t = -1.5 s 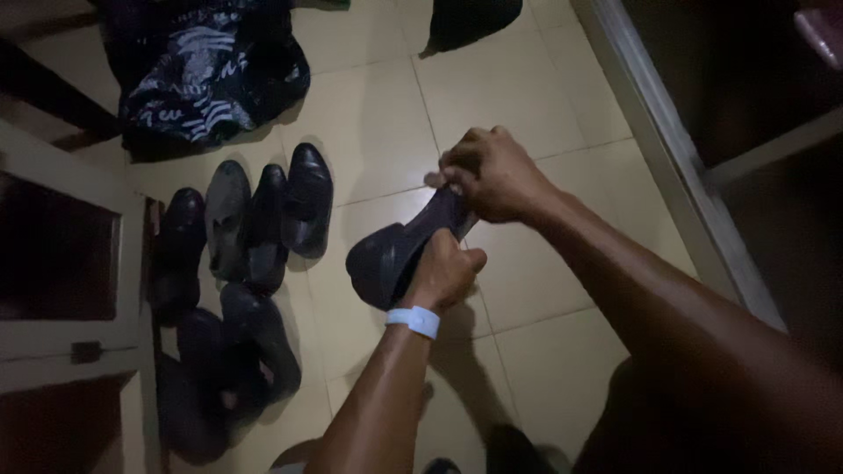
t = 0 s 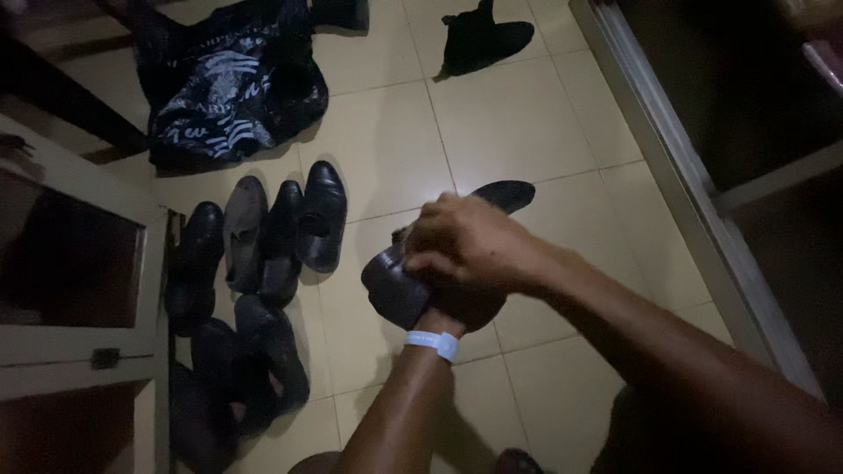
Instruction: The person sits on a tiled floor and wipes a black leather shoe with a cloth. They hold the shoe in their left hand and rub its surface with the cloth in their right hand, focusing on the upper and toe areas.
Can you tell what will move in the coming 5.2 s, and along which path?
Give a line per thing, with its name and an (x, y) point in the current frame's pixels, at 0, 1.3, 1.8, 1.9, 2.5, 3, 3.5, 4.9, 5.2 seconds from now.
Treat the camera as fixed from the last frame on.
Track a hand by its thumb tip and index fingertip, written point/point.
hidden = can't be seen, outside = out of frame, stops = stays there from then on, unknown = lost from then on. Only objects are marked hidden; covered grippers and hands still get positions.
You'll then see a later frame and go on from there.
black leather loafer: (441, 250) (445, 237) (440, 236) (444, 237) (442, 237) (426, 220) (419, 214) (430, 248) (428, 267)
crumpled brownish cloth: (411, 240) (458, 187) (476, 176) (485, 177) (461, 187) (431, 195) (452, 188) (456, 186) (443, 225)
left hand: (503, 283)/(488, 253) (514, 262)/(497, 233) (509, 255)/(501, 237) (510, 257)/(499, 241) (473, 257)/(474, 269) (369, 202)/(433, 176) (358, 207)/(428, 183) (469, 246)/(474, 253) (490, 297)/(480, 311)
right hand: (416, 269)/(417, 255) (448, 207)/(457, 193) (457, 207)/(469, 189) (462, 205)/(459, 188) (444, 201)/(441, 195) (428, 205)/(423, 192) (441, 189)/(468, 149) (481, 238)/(439, 177) (468, 236)/(441, 229)

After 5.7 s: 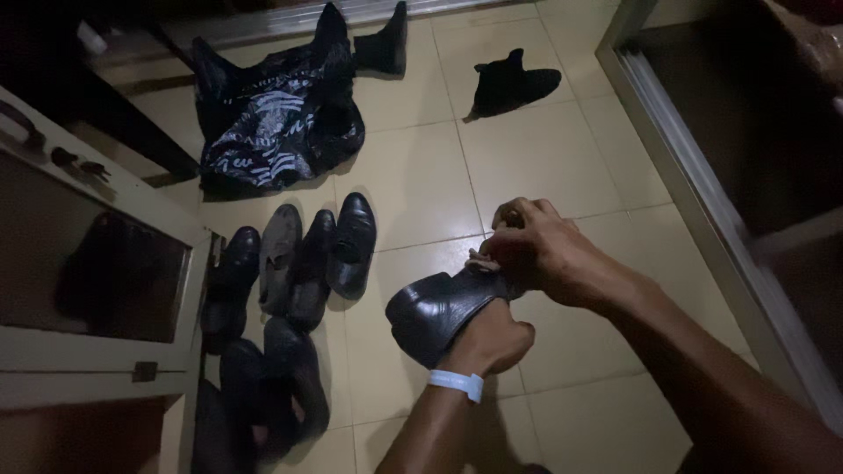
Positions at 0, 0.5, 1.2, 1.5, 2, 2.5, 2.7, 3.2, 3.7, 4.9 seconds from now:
black leather loafer: (461, 298) (459, 301) (492, 306) (471, 306) (464, 306) (453, 290) (449, 287) (455, 252) (454, 264) (440, 258)
crumpled brownish cloth: (487, 255) (489, 262) (425, 292) (460, 291) (486, 261) (492, 235) (474, 235) (463, 246) (475, 246) (477, 295)
left hand: (516, 332)/(506, 304) (513, 329)/(505, 303) (541, 319)/(524, 283) (549, 348)/(531, 333) (517, 342)/(503, 319) (514, 322)/(494, 330) (472, 247)/(497, 235) (400, 239)/(465, 220) (402, 251)/(464, 228) (381, 254)/(432, 226)
right hand: (490, 267)/(467, 250) (488, 273)/(480, 251) (412, 336)/(395, 311) (469, 300)/(450, 273) (484, 277)/(475, 266) (486, 245)/(483, 240) (483, 246)/(470, 230) (475, 267)/(466, 227) (484, 257)/(497, 223) (474, 280)/(473, 273)

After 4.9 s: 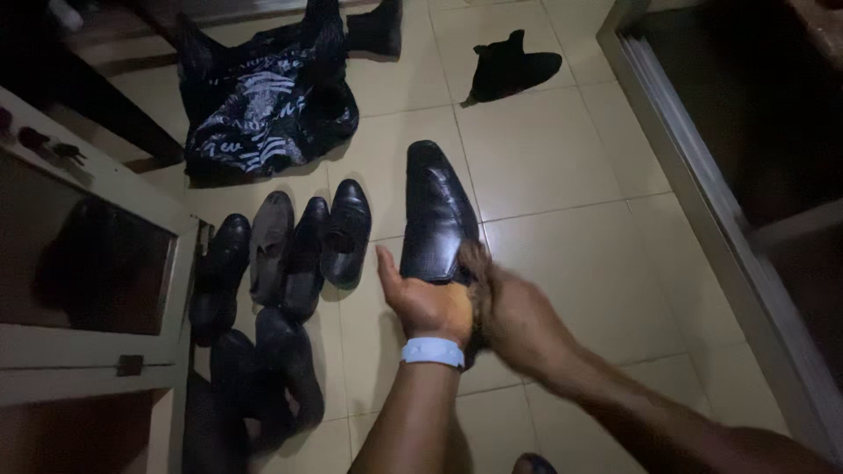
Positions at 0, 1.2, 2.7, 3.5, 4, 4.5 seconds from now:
black leather loafer: (437, 248) (452, 277) (466, 299) (458, 313) stops
crumpled brownish cloth: (477, 287) (490, 217) (454, 302) (486, 254) (485, 260) (485, 263)
left hand: (375, 244)/(429, 213) (518, 295)/(513, 290) (537, 325)/(525, 282) (523, 331)/(504, 339) stops
right hand: (474, 271)/(472, 263) (507, 199)/(500, 189) (485, 308)/(441, 271) (505, 251)/(488, 229) (507, 267)/(490, 245) (506, 261)/(490, 251)

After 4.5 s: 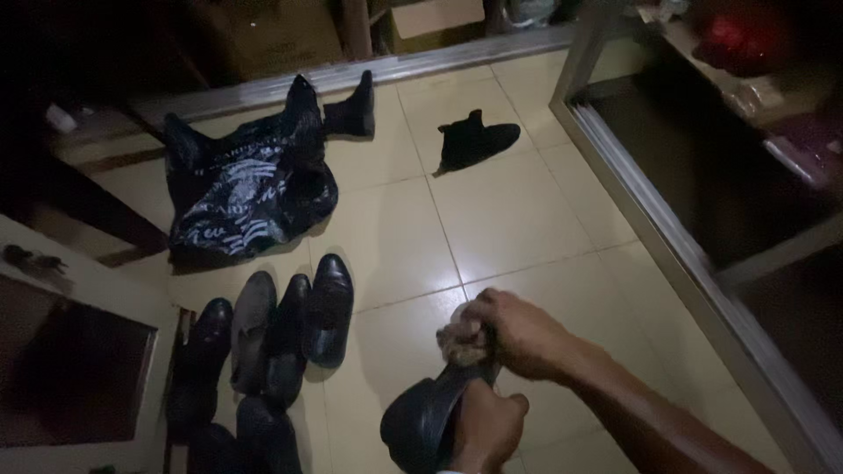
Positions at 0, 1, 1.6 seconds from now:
black leather loafer: (448, 388) (437, 388) (430, 383)
crumpled brownish cloth: (465, 340) (450, 346) (440, 355)
left hand: (517, 408)/(501, 413) (508, 397)/(498, 401) (498, 374)/(495, 371)
right hand: (484, 336)/(469, 327) (478, 350)/(450, 327) (468, 372)/(433, 342)

